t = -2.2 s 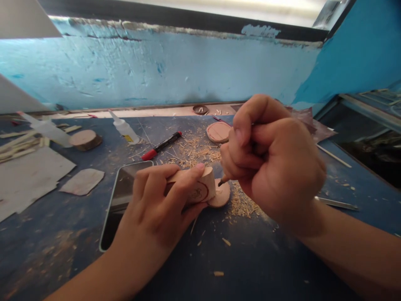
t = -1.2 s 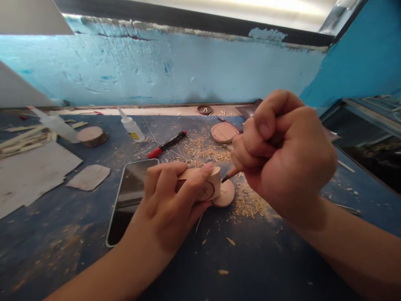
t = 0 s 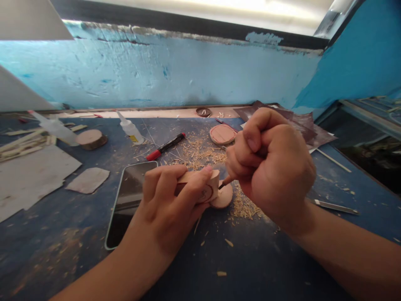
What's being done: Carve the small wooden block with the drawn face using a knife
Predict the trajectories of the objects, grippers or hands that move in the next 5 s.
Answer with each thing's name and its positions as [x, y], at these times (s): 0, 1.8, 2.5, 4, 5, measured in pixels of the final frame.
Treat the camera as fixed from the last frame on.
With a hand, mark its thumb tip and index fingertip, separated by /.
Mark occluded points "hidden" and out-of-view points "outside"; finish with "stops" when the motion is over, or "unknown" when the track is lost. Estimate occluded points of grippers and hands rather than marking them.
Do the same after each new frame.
wooden block with drawn face: [202, 187] [185, 181] [186, 182] [191, 186] [200, 191]
wooden-handled carving knife: [228, 180] hidden [214, 184] [213, 180] [208, 169]
left hand: [200, 194]/[210, 170] [197, 195]/[177, 158] [196, 199]/[176, 162] [196, 203]/[179, 163] [199, 207]/[189, 167]

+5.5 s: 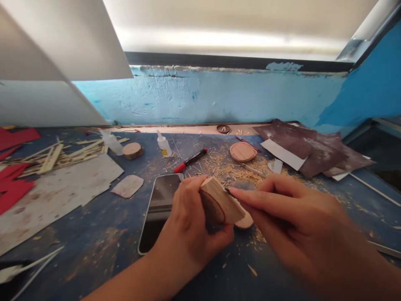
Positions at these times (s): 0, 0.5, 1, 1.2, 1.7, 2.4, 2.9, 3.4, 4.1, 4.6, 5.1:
wooden block with drawn face: [219, 202] [228, 211] [220, 204] [220, 202] [231, 214] [220, 205] [218, 204] [223, 207] [222, 206] [235, 217] [217, 204]
wooden-handled carving knife: [241, 201] [232, 196] [255, 202] [253, 201] [271, 200] [257, 203] [256, 210] [267, 193] [258, 208] [265, 195] [249, 188]
left hand: [222, 220]/[210, 179] [224, 224]/[222, 188] [221, 221]/[210, 181] [221, 220]/[210, 181] [223, 226]/[225, 190] [220, 222]/[211, 182] [218, 221]/[211, 182] [221, 223]/[215, 183] [220, 223]/[213, 182] [223, 229]/[229, 195] [218, 223]/[211, 184]
right hand: [253, 208]/[235, 209] [241, 203]/[222, 187] [251, 200]/[233, 194] [250, 203]/[231, 198] [250, 196]/[233, 184] [251, 204]/[232, 202] [244, 204]/[226, 196] [252, 191]/[235, 181] [248, 207]/[231, 206] [248, 191]/[232, 181] [247, 196]/[231, 180]

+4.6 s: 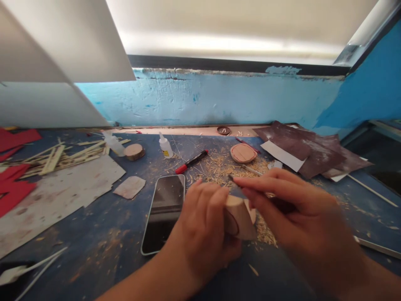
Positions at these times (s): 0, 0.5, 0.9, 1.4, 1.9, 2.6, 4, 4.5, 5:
wooden block with drawn face: [237, 217] [220, 205] [223, 206] [225, 210] [218, 197] [229, 191] hidden [224, 195] [229, 199]
wooden-handled carving knife: [266, 196] [251, 189] [248, 181] [250, 174] [244, 171] [272, 163] hidden [289, 199] [275, 195]
left hand: [225, 229]/[231, 195] [221, 223]/[213, 185] [221, 222]/[217, 178] [223, 239]/[224, 178] [222, 206]/[217, 188] [201, 198]/[226, 177] unknown
right hand: [250, 191]/[235, 181] [249, 196]/[233, 181] [250, 188]/[244, 173] [259, 178]/[254, 173] [245, 194]/[244, 188] [267, 165]/[277, 143] unknown

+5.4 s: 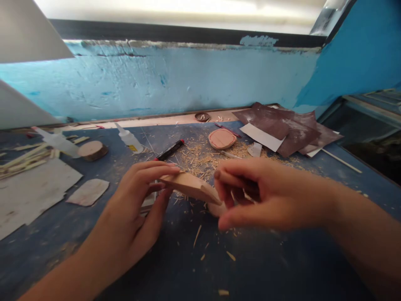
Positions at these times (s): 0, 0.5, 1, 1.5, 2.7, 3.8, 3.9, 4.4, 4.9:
wooden block with drawn face: [191, 187] [178, 197] [182, 197] [187, 201] [192, 190] stops
wooden-handled carving knife: [235, 181] [217, 178] [214, 196] [231, 207] [219, 214] [212, 218] [211, 219] [209, 217] [216, 217]
plain round wooden disc: [217, 207] [220, 183] [214, 213] stops
left hand: [167, 192]/[178, 174] [161, 189]/[164, 168] [163, 191]/[165, 170] [194, 218]/[182, 181] [187, 200]/[197, 176] [187, 196]/[197, 177] stops
right hand: [223, 244]/[238, 214] [226, 187]/[217, 181] [220, 238]/[212, 202] [238, 158]/[265, 192] [244, 213]/[267, 228] [233, 199]/[254, 213] [233, 197]/[251, 211] [240, 203]/[268, 215] [238, 194]/[257, 204]

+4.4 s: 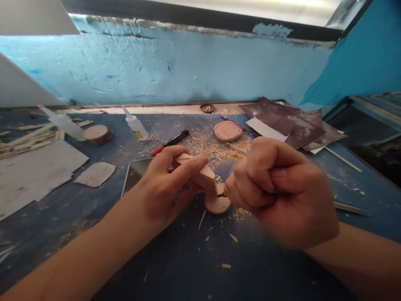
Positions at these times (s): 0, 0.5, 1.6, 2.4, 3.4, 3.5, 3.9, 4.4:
wooden block with drawn face: [199, 174] [200, 176] [205, 177] [203, 177] [193, 228] [193, 228] [198, 208] [203, 208]
wooden-handled carving knife: [226, 194] [229, 196] [236, 197] [231, 196] [238, 184] [238, 184] [243, 171] hidden
left hand: [192, 182]/[205, 162] [193, 182]/[206, 163] [196, 184]/[208, 165] [194, 187]/[207, 165] [181, 271]/[207, 192] [184, 258]/[206, 192] [213, 244]/[200, 184] [221, 238]/[202, 188]
right hand: [256, 182]/[284, 192] [251, 177]/[270, 186] [257, 178]/[277, 184] [249, 181]/[267, 188] [242, 150]/[251, 179] [242, 149]/[251, 178] [235, 156]/[241, 173] unknown

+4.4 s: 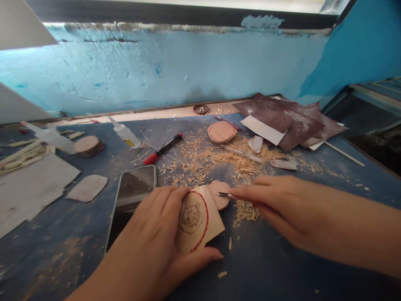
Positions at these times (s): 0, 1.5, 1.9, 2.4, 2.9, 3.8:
wooden-handled carving knife: hidden [221, 210] [219, 205] [217, 203] [229, 203] [205, 174]
left hand: [216, 251]/[194, 198] [204, 231]/[200, 197] [203, 232]/[198, 199] [205, 231]/[198, 200] [206, 233]/[198, 208] [206, 235]/[199, 207]

